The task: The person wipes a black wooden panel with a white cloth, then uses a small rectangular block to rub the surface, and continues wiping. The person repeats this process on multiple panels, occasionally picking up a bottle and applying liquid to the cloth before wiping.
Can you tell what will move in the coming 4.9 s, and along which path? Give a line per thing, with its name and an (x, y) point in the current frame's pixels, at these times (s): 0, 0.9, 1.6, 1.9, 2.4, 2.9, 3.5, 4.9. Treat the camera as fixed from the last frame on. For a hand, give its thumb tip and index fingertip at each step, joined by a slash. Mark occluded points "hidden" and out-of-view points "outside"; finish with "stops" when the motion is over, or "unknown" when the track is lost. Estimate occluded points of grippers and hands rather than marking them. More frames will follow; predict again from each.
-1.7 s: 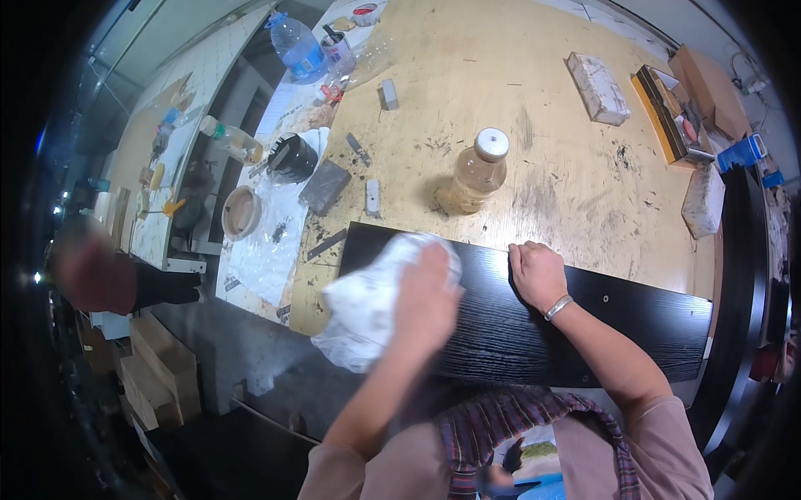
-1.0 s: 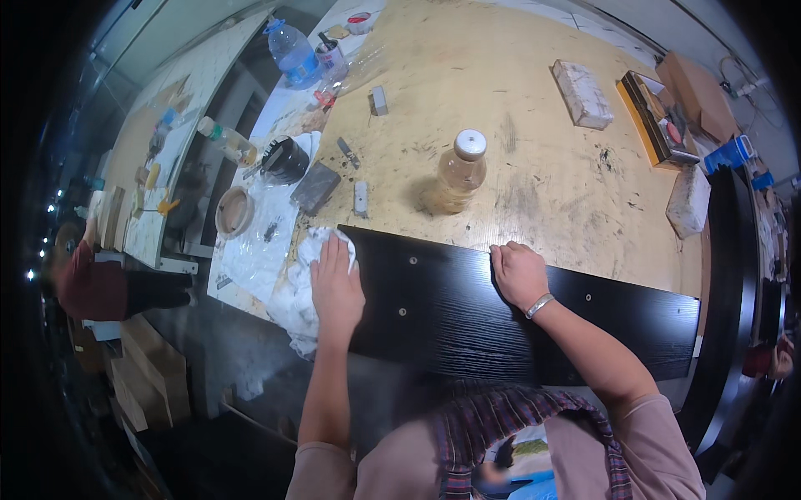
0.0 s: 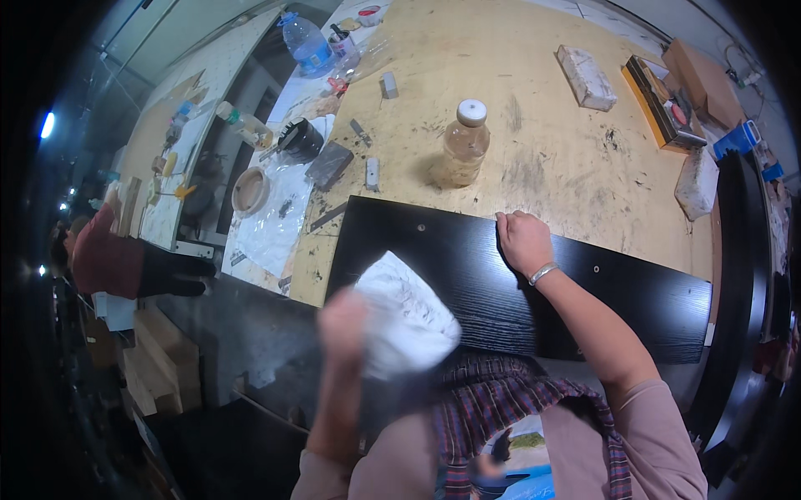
white cloth: (403, 319) (365, 290) (298, 280) (297, 297) (527, 376) (451, 349) (400, 338) (476, 367)
black wooden panel: (513, 290) (510, 289) (505, 293) (511, 289) (535, 296) (555, 292) (517, 280) (517, 276)
left hand: (364, 306)/(372, 299) (457, 277)/(471, 255) (276, 226)/(276, 214) (276, 286)/(269, 269) (489, 372)/(493, 353) (429, 345)/(435, 327) (385, 325)/(378, 316) (531, 364)/(537, 351)
right hand: (498, 215)/(507, 231) (499, 216)/(509, 233) (499, 217)/(510, 236) (497, 213)/(508, 231) (519, 233)/(520, 231) (588, 248)/(594, 230) (584, 234)/(590, 246) (584, 235)/(590, 247)

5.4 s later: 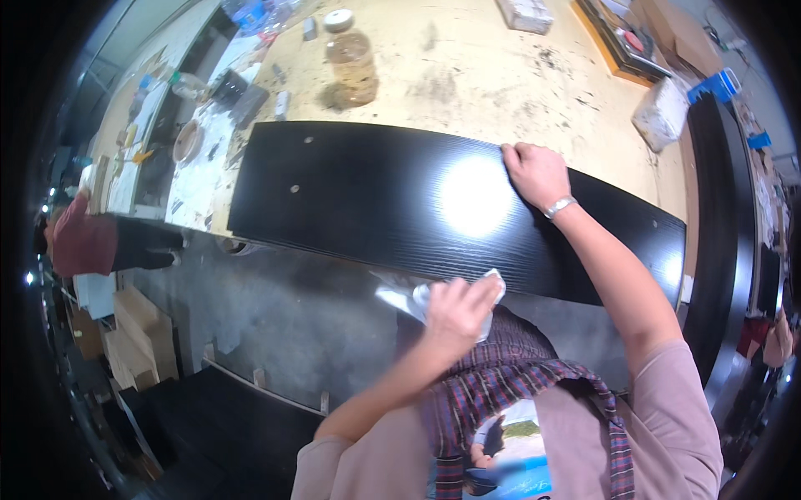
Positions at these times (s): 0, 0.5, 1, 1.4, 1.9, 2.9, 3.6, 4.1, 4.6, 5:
white cloth: (438, 300) (467, 295) (632, 316) (635, 334) (633, 320) (426, 284) (507, 204) (648, 245) (612, 150) (617, 160)
black wooden panel: (469, 210) (542, 223) (630, 250) (665, 275) (683, 297) (602, 236) (585, 223) (608, 235) (638, 227) (646, 240)
left hand: (474, 304)/(489, 285) (524, 307)/(549, 287) (621, 318)/(633, 310) (648, 316)/(659, 310) (630, 310)/(648, 307) (442, 289)/(470, 271) (495, 158)/(503, 150) (661, 218)/(662, 219) (625, 133)/(636, 130) (665, 221)/(668, 216)
right hand: (504, 147)/(517, 167) (674, 224)/(683, 222) (663, 270)/(665, 255) (653, 262)/(658, 248) (658, 265)/(663, 256) (660, 272)/(664, 261) (666, 269)/(669, 270) (661, 271)/(664, 275) stops

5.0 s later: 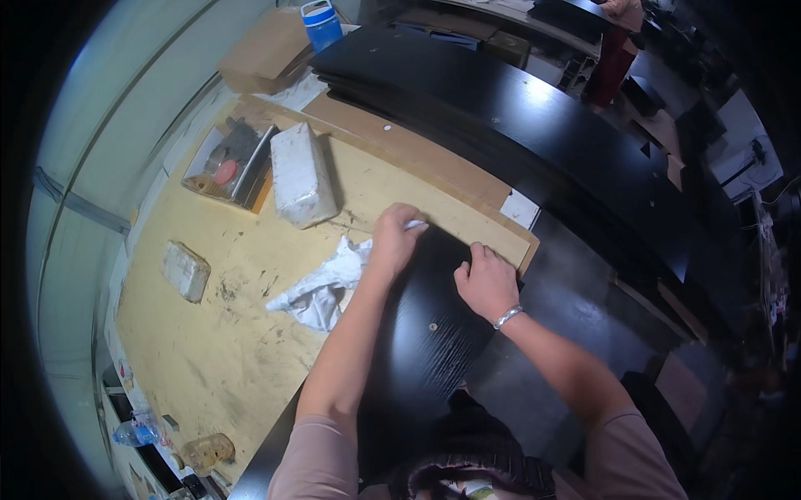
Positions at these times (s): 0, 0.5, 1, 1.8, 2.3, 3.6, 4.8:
white cloth: (325, 287) (325, 281) (310, 292) (255, 398) (229, 427) outside outside
black wooden panel: (382, 362) (378, 364) (380, 363) (375, 388) (373, 396) (319, 451) (319, 451)
white-capped bottle of amber liquid: (205, 451) (205, 451) (205, 451) (205, 451) (205, 451) (199, 446) (186, 449)
left hand: (419, 230)/(415, 222) (411, 235)/(412, 228) (387, 263)/(387, 260) (323, 369)/(319, 364) (263, 455)/(258, 451) outside outside
right hand: (465, 264)/(474, 258) (462, 265)/(472, 258) (462, 262)/(473, 256) (478, 241)/(490, 230) (479, 235)/(490, 224) (215, 438)/(196, 412) (223, 462)/(224, 452)

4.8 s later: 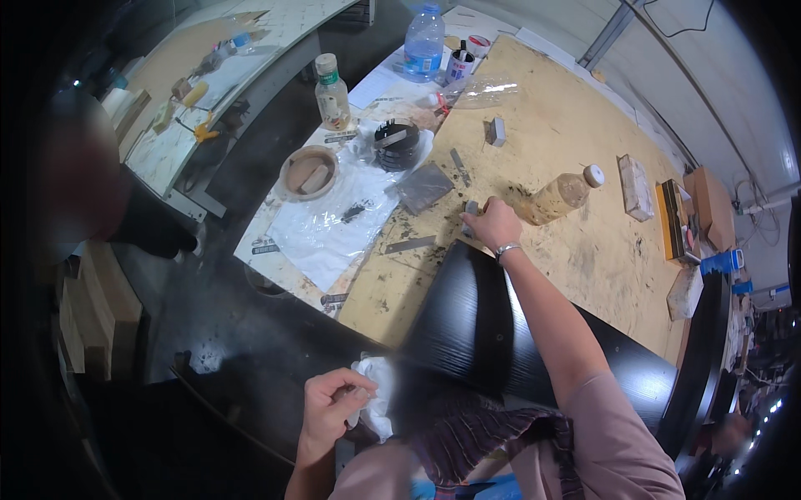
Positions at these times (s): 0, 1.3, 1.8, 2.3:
black wooden panel: (532, 344) (541, 328) (546, 323) (545, 340)
small gray rectangular block: (469, 216) (400, 349) (398, 352) (422, 295)
left hand: (364, 391)/(371, 386) (439, 398)/(446, 365) (445, 400)/(444, 352) (444, 399)/(444, 353)
right hand: (471, 215)/(483, 216) (427, 348)/(414, 337) (427, 336)/(417, 333) (446, 287)/(432, 275)

